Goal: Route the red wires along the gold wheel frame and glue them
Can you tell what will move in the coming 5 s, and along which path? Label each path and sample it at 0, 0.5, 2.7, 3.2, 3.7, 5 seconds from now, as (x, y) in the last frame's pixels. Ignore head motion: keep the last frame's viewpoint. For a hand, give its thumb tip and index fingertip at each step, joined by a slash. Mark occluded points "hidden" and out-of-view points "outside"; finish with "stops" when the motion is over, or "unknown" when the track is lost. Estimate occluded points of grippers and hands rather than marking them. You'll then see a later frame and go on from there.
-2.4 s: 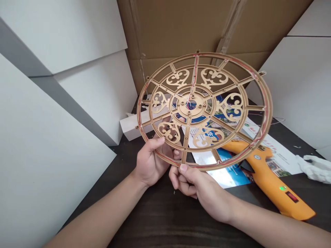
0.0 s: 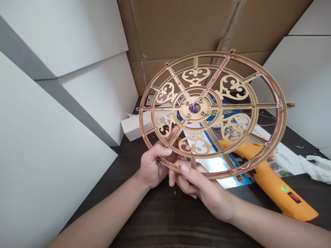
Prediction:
gold wheel frame with red wires: (195, 108) (199, 115) (205, 123) (206, 123) (201, 117) (178, 100)
left hand: (171, 149)/(190, 147) (162, 132)/(188, 128) unknown
right hand: (180, 163)/(174, 190) (174, 166)/(161, 182) (174, 175)/(178, 189) (176, 174)/(177, 190) (175, 171)/(178, 191) (178, 153)/(179, 155)

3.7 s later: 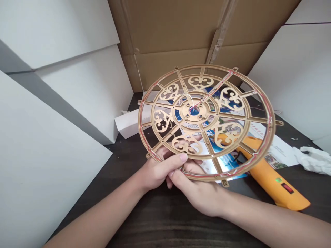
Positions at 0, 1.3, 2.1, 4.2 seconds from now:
gold wheel frame with red wires: (194, 111) (170, 94) (177, 99) (192, 109)
left hand: (189, 156)/(199, 144) (173, 136)/(181, 131) (177, 142)/(181, 149) (178, 148)/(189, 148)
right hand: (169, 168)/(172, 188) (172, 149)/(173, 151) (161, 171)/(166, 184) (169, 172)/(166, 183)

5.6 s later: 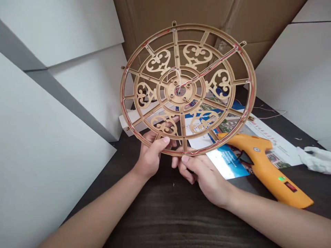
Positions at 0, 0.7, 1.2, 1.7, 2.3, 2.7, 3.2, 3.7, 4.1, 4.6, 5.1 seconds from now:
gold wheel frame with red wires: (180, 90) (187, 90) (188, 89) (189, 89) (193, 88) (196, 87) (197, 84) (197, 85) (198, 87) stops
left hand: (170, 137)/(175, 140) (184, 136)/(185, 121) (183, 136)/(186, 122) (184, 137)/(187, 123) (184, 139)/(189, 125) (185, 141)/(191, 127) (186, 143)/(195, 131) (185, 141)/(191, 124) (188, 141)/(191, 123) (187, 142)/(189, 121) (187, 140)/(187, 122)
right hand: (181, 152)/(175, 168) (182, 152)/(178, 172) (182, 152)/(179, 174) (182, 152)/(179, 173) (183, 154)/(188, 180) (184, 155)/(192, 182) (184, 155)/(193, 182) (183, 155)/(193, 183) (181, 156)/(192, 185) (181, 156)/(189, 188) (179, 155)/(186, 188)

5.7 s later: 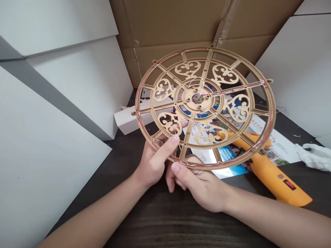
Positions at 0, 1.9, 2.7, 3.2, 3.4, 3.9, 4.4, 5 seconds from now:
gold wheel frame with red wires: (198, 99) (215, 108) (214, 106) (204, 108) (196, 105) (196, 106) (207, 110) (204, 108)
left hand: (179, 136)/(189, 132) (187, 150)/(194, 131) (192, 162)/(202, 135) (200, 171)/(213, 148) (198, 166)/(206, 142) (191, 164)/(200, 147) (188, 162)/(206, 149) (197, 166)/(209, 153)
right hand: (169, 164)/(178, 196) (172, 166)/(171, 181) (173, 174)/(172, 186) (172, 178)/(172, 189) (173, 183)/(172, 191) (178, 183)/(173, 195) (179, 178)/(170, 192) (175, 174)/(180, 190)

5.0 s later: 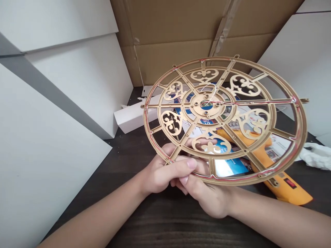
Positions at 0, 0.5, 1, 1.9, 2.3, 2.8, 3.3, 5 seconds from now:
gold wheel frame with red wires: (206, 105) (205, 104) (209, 108) (203, 96) (205, 98) (211, 95) (216, 97) hidden
left hand: (199, 164)/(211, 151) (198, 162)/(176, 184) (199, 161)/(182, 184) (202, 159)/(195, 179) (203, 160)/(204, 176) (209, 171)/(210, 179) (207, 231)/(222, 168) unknown
right hand: (177, 172)/(181, 189) (187, 183)/(177, 189) unknown

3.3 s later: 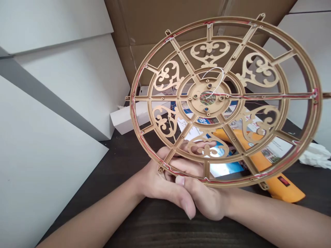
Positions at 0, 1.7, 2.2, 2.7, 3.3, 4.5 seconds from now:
gold wheel frame with red wires: (208, 98) hidden (195, 115) (194, 114) (196, 111) (194, 115)

